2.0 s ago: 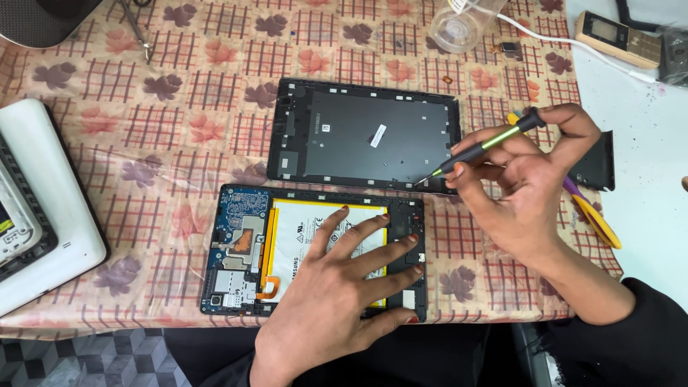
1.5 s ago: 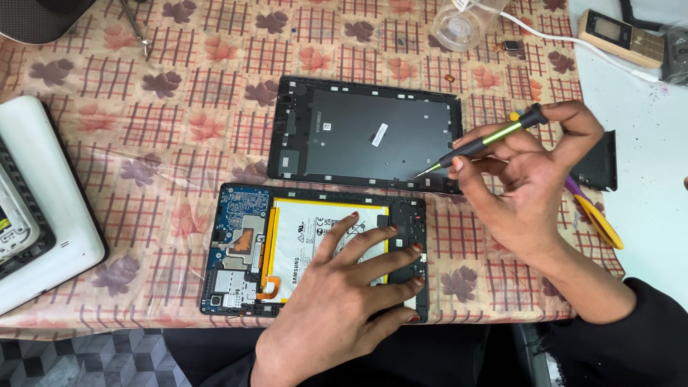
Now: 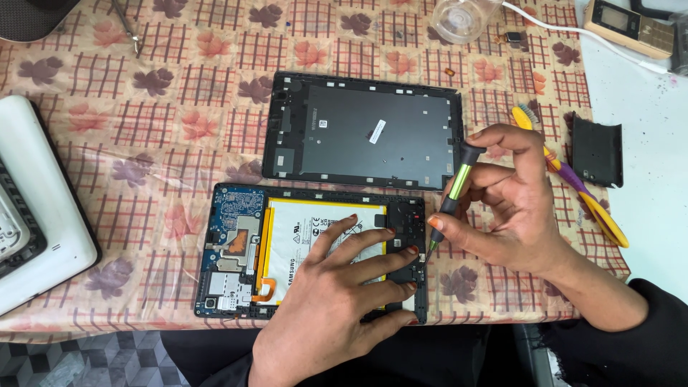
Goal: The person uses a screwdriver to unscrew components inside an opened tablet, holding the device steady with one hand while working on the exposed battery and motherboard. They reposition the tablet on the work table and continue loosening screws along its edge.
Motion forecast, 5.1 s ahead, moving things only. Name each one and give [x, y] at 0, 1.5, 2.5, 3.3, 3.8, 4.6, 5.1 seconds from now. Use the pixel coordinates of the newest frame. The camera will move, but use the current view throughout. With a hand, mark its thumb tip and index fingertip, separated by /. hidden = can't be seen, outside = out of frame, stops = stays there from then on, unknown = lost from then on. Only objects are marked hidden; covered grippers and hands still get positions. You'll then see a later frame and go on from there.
black and green precision screwdriver: [451, 200] [460, 252] [463, 261] [468, 252] [456, 272] [483, 137] [467, 134]
left hand: [409, 325]/[403, 300] [403, 326]/[397, 300] [402, 325]/[397, 301] [405, 323]/[397, 299] [400, 323]/[396, 299] [408, 317]/[397, 297] [400, 312]/[385, 293]
right hand: [442, 215]/[481, 144] [460, 288]/[484, 240] [444, 277]/[476, 240] [446, 276]/[473, 232] [436, 283]/[483, 242] [468, 144]/[544, 116] [459, 148]/[523, 124]

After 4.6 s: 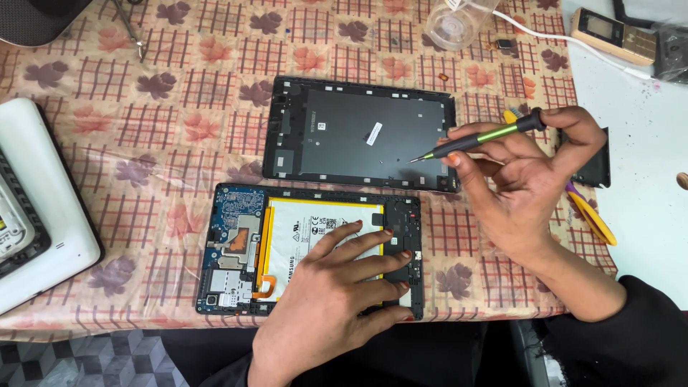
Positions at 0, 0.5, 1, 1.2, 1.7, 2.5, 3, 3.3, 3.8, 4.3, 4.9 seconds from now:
black and green precision screwdriver: [476, 140] [461, 137] [469, 138] [470, 139] [430, 212] [427, 211] [427, 211] [429, 211] [434, 213] [434, 215] [438, 244]
left hand: [405, 317]/[394, 297] [397, 312]/[382, 294] [401, 306]/[379, 220] [401, 304]/[377, 221] [405, 310]/[390, 230] [407, 311]/[392, 232] [405, 312]/[392, 247] [404, 312]/[383, 270] [398, 296]/[376, 286] [402, 305]/[378, 271] [408, 311]/[380, 252]
right hand: [462, 147]/[534, 119] [454, 151]/[514, 127] [458, 150]/[527, 117] [458, 151]/[527, 120] [426, 229]/[467, 160] [426, 228]/[457, 162] [426, 226]/[457, 161] [427, 225]/[460, 159] [431, 229]/[469, 161] [431, 234]/[471, 168] [433, 269]/[474, 208]

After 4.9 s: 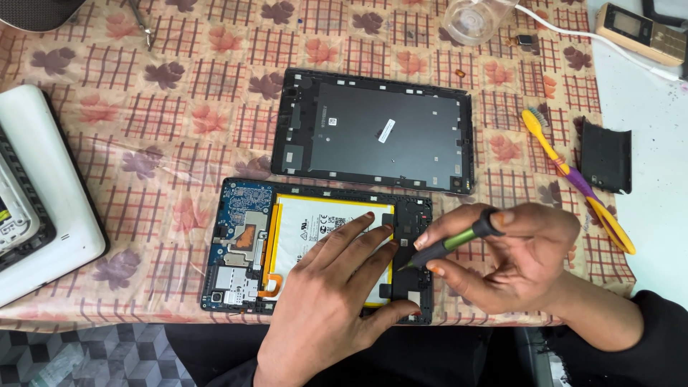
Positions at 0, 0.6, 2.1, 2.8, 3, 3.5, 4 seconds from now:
black and green precision screwdriver: [447, 245] [446, 252] [437, 246] [424, 229] [440, 198] [482, 121] [475, 129]
left hand: [413, 311]/[387, 251] [415, 310]/[391, 249] [412, 320]/[395, 247] [411, 336]/[397, 257] [413, 336]/[401, 258] [416, 335]/[403, 271] [412, 338]/[397, 278]
right hand: [440, 270]/[486, 211] [439, 281]/[472, 227] [417, 277]/[457, 210] [414, 254]/[451, 190] [444, 211]/[484, 135] [468, 132]/[539, 93] [464, 144]/[530, 95]

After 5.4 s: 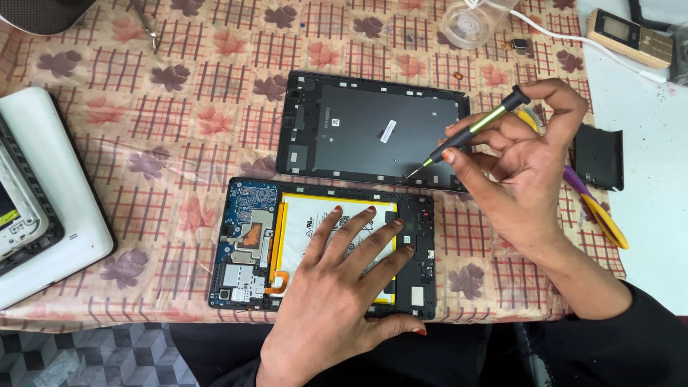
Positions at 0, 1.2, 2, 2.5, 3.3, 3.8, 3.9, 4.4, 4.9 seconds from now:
black and green precision screwdriver: [468, 133] [445, 188] [441, 185] [445, 186] [447, 232] [453, 250] [457, 236] [455, 246] [451, 229]
left hand: [424, 334]/[403, 255] [423, 321]/[404, 254] stops
right hand: [455, 144]/[518, 99] [441, 206]/[467, 129] [433, 202]/[460, 120] [438, 204]/[464, 123] [443, 263]/[460, 201] [444, 277]/[449, 234] [434, 273]/[472, 206] [454, 261]/[465, 219] [439, 257]/[471, 195]

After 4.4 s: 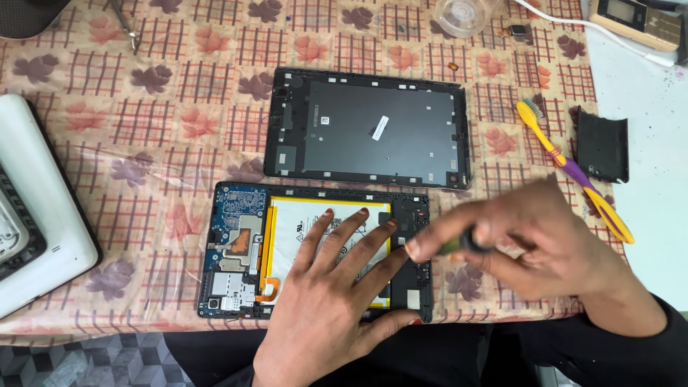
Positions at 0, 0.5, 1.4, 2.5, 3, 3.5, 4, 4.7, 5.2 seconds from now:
black and green precision screwdriver: [453, 245] [449, 227] [446, 244] [446, 234] [448, 237] [447, 230] [467, 141] [488, 140] [467, 157]
left hand: [417, 321]/[400, 255] [418, 320]/[403, 253] [416, 318]/[401, 253] [418, 319]/[405, 252] [418, 320]/[402, 255] [418, 319]/[408, 252] [425, 324]/[416, 259] [425, 333]/[397, 240] [427, 328]/[398, 245]
right hand: [453, 259]/[462, 218] [437, 255]/[468, 192] [446, 270]/[457, 233] [446, 261]/[458, 213] [442, 270]/[463, 222] [441, 252]/[474, 199] [464, 150]/[527, 113] [476, 149]/[556, 99] [456, 169]/[520, 107]

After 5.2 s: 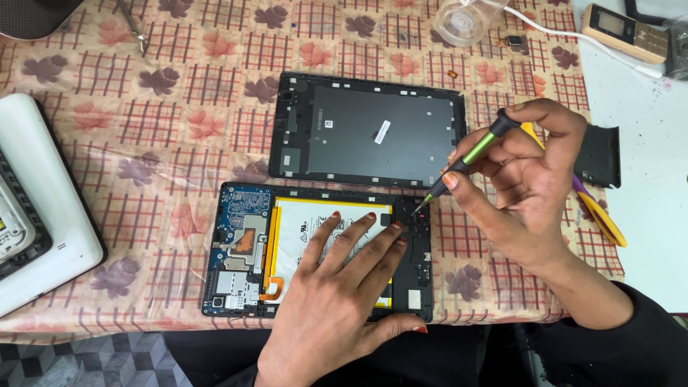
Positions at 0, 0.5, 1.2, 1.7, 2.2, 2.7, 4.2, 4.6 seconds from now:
black and green precision screwdriver: [466, 162] [465, 162] [460, 174] [441, 200] [462, 185] [447, 189] [458, 139] [465, 138]
right hand: [454, 173]/[517, 114] [455, 172]/[517, 114] [456, 185]/[506, 136] [433, 218]/[462, 173] [436, 195]/[511, 144] [439, 201]/[481, 150] [449, 149]/[514, 114] [452, 148]/[523, 111]

